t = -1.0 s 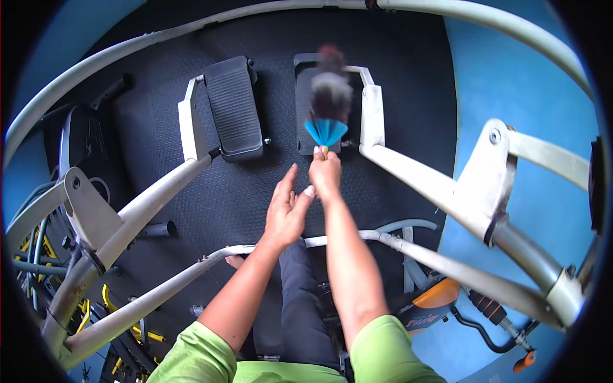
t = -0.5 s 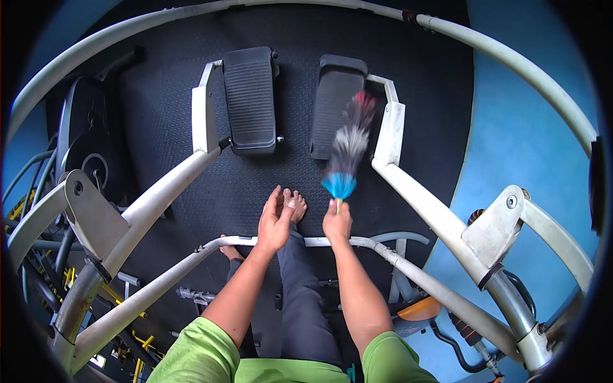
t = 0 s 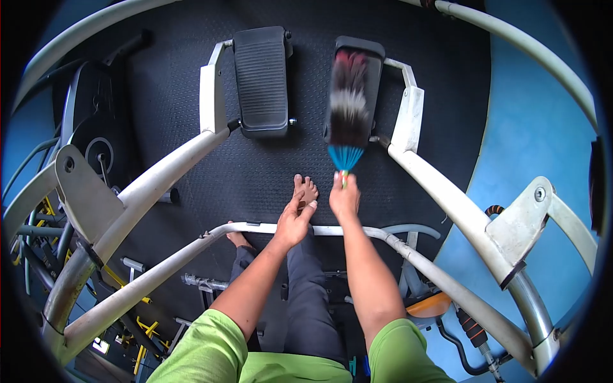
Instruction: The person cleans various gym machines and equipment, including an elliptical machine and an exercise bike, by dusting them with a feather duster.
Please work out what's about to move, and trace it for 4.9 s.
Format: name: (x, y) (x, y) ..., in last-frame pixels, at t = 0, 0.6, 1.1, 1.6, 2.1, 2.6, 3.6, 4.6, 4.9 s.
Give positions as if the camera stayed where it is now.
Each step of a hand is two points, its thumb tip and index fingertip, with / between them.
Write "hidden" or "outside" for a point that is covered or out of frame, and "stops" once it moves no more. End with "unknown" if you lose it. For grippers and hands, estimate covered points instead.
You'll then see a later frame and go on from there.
feather duster with blue collar: (348, 113) (285, 76) (229, 146) (212, 91) (158, 264) outside hidden hidden outside
left hand: (312, 205)/(302, 193) (274, 192)/(264, 181) (232, 214)/(210, 199) (163, 182)/(160, 176) (136, 253)/(124, 226) unknown
right hand: (337, 174)/(342, 179) (294, 137)/(302, 141) (262, 224)/(272, 218) (233, 138)/(243, 142) (212, 357)/(218, 353) outside unknown

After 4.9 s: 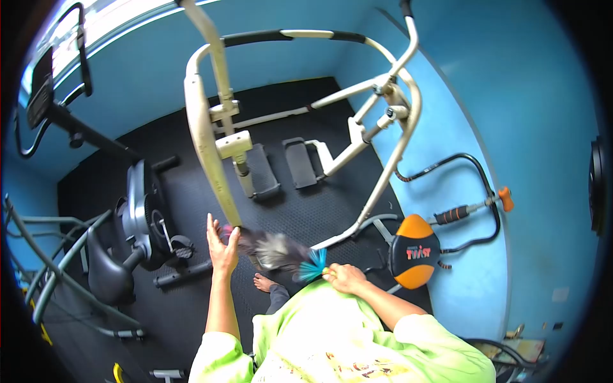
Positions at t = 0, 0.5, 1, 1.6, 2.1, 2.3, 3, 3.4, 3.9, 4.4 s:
feather duster with blue collar: (278, 253) (288, 258) (288, 253) (365, 236) (382, 219) (402, 186) (421, 163) (373, 242) (268, 316) outside
left hand: (237, 231)/(209, 215) (259, 244)/(238, 233) (263, 248)/(259, 252) (339, 242)/(332, 243) (376, 215)/(367, 209) (397, 203)/(392, 193) (430, 203)/(434, 183) (365, 276)/(360, 261) (288, 323)/(271, 305) outside/(210, 375)
right hand: (325, 275)/(332, 272) (316, 267)/(320, 264) (307, 268)/(307, 272) (366, 257)/(365, 261) (384, 240)/(384, 242) (406, 221)/(407, 222) (434, 205)/(436, 205) (373, 257)/(376, 264) (312, 330)/(316, 324) outside/(231, 378)

